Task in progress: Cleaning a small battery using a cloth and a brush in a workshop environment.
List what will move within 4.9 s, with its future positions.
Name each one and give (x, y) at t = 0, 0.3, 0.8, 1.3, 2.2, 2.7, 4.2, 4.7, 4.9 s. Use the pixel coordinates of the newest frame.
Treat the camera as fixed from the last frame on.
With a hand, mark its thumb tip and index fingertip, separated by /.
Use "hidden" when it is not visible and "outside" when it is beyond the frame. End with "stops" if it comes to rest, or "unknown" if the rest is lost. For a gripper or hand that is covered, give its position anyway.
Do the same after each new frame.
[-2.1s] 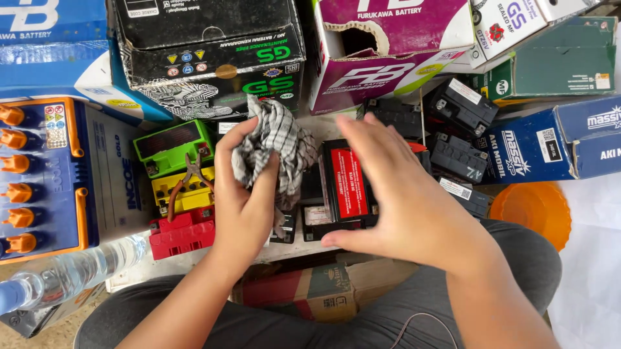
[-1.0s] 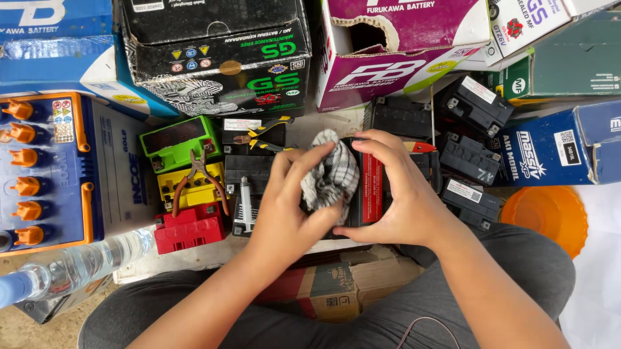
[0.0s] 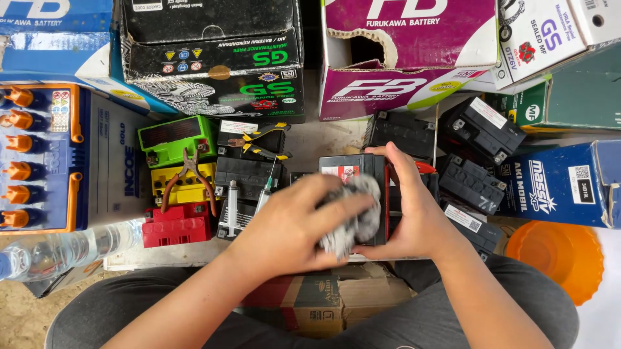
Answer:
grey checked cloth: (351, 214) (346, 220) (333, 194) (325, 162) (346, 219) (325, 195) (330, 227) (322, 230) (324, 208)
left hand: (352, 249)/(367, 199) (350, 261)/(363, 206) (347, 234)/(344, 174) (324, 196)/(334, 138) (349, 256)/(362, 203) (338, 226)/(336, 173) (324, 254)/(346, 207) (313, 263)/(339, 212) (316, 236)/(337, 187)
right hand: (352, 248)/(389, 146) (350, 250)/(386, 143) (343, 251)/(375, 144) (337, 250)/(374, 143) (339, 253)/(370, 145) (335, 248)/(370, 143) (343, 244)/(373, 144) stops

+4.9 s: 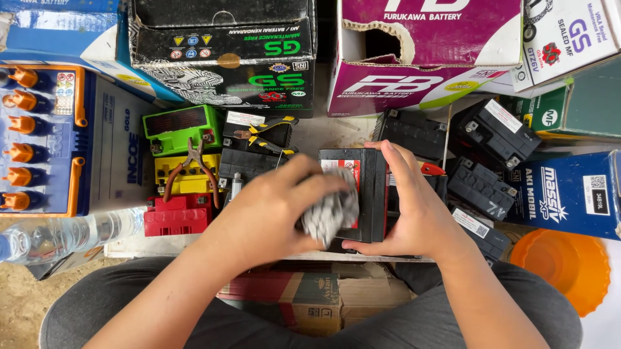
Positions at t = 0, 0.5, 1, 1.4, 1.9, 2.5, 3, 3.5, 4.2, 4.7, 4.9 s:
grey checked cloth: (330, 207) (343, 239) (344, 171) (352, 243) (342, 203) (328, 174) (316, 174) (316, 218) (311, 224) (309, 167) (299, 198)
small black battery with red label: (353, 195) (354, 194) (352, 194) (353, 193) (348, 195) (339, 193) (330, 193) (329, 192) stops
left hand: (321, 235)/(345, 186) (334, 267)/(359, 219) (335, 202)/(356, 147) (348, 265)/(370, 226) (348, 227)/(358, 178) (323, 206)/(337, 151) (318, 209)/(326, 153) (317, 253)/(321, 196) (316, 255)/(312, 200) (312, 194)/(308, 143) (308, 216)/(291, 180)
right hand: (344, 245)/(385, 143) (349, 243)/(386, 144) (342, 247)/(385, 143) (349, 228)/(385, 142) (337, 245)/(373, 141) (317, 246)/(349, 136) (314, 244)/(340, 133) (325, 244)/(342, 131) (322, 244)/(342, 129) (313, 245)/(337, 132) (317, 241)/(337, 130)

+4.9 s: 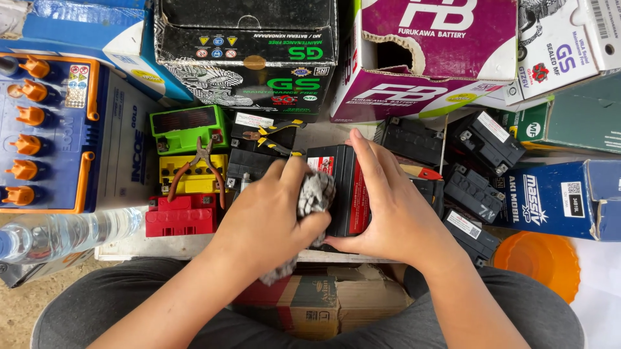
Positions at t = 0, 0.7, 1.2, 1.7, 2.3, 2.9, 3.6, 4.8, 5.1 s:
grey checked cloth: (312, 199) (306, 205) (322, 168) (323, 221) (311, 180) (311, 165) (306, 156) (306, 182) (319, 220)
left hand: (322, 216)/(304, 181) (311, 227)/(300, 189) (322, 193)/(320, 145) (324, 245)/(316, 208) (316, 199)/(304, 165) (311, 187)/(306, 146) (311, 172)/(300, 137) (311, 202)/(306, 168) (318, 250)/(328, 201)

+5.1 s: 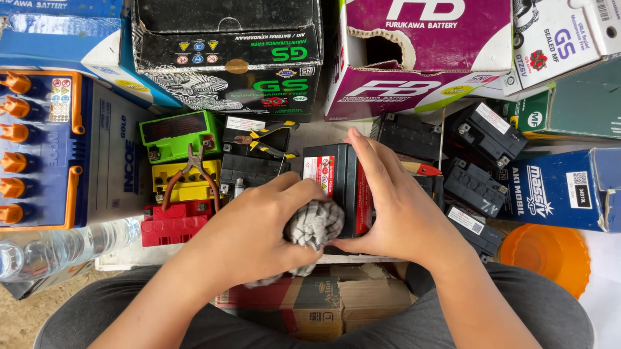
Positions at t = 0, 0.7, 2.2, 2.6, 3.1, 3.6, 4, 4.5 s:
grey checked cloth: (312, 225) (312, 221) (305, 207) (323, 207) (313, 231) (315, 188) (328, 192) (318, 215)
left hand: (313, 255)/(321, 205) (314, 249)/(319, 199) (311, 229)/(306, 179) (325, 235)/(326, 182) (313, 259)/(315, 198) (317, 213)/(316, 164) (328, 218)/(334, 166) (318, 240)/(325, 193)

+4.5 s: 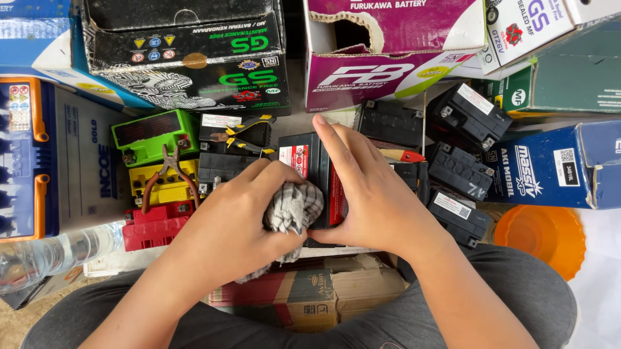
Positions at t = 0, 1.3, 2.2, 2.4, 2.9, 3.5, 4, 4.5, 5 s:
grey checked cloth: (292, 209) (273, 176) (276, 201) (295, 189) (278, 192) (274, 178) (288, 164) (300, 206) (279, 177)
left hand: (293, 236)/(299, 187) (278, 198)/(276, 152) (284, 214)/(287, 170) (299, 203)/(301, 155) (284, 212)/(279, 166) (284, 195)/(272, 156) (293, 181)/(288, 137) (301, 230)/(304, 175) (290, 191)/(276, 157)

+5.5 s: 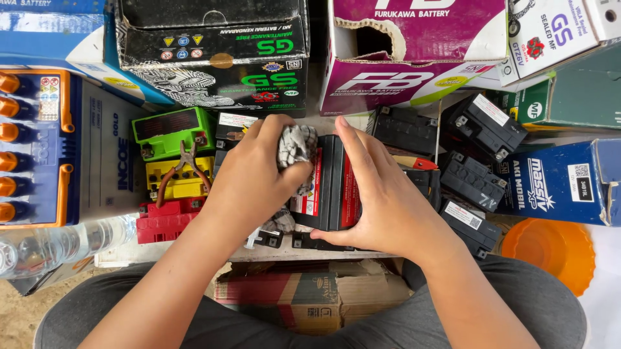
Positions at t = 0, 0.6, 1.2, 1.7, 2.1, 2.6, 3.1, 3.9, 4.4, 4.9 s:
grey checked cloth: (296, 153) (319, 212) (329, 216) (319, 165) (290, 160) (256, 176) (268, 174) (385, 191) (317, 217) (307, 231)
small black battery with red label: (325, 183) (329, 182) (332, 184) (331, 186) (324, 192) (306, 194) (312, 187) stops
left hand: (302, 166)/(291, 127) (319, 239)/(317, 188) (328, 235)/(337, 190) (317, 193)/(324, 140) (296, 182)/(297, 129) (265, 161)/(254, 123) (253, 163)/(248, 112) (320, 252)/(294, 129) (309, 230)/(291, 128) (302, 230)/(289, 125)
right hand: (312, 241)/(340, 121) (325, 237)/(345, 121) (326, 229)/(348, 121) (320, 235)/(337, 125) (303, 237)/(317, 128) (278, 219)/(287, 132) (273, 248)/(326, 124) (366, 181)/(389, 140) (310, 227)/(299, 190) (314, 246)/(295, 204)

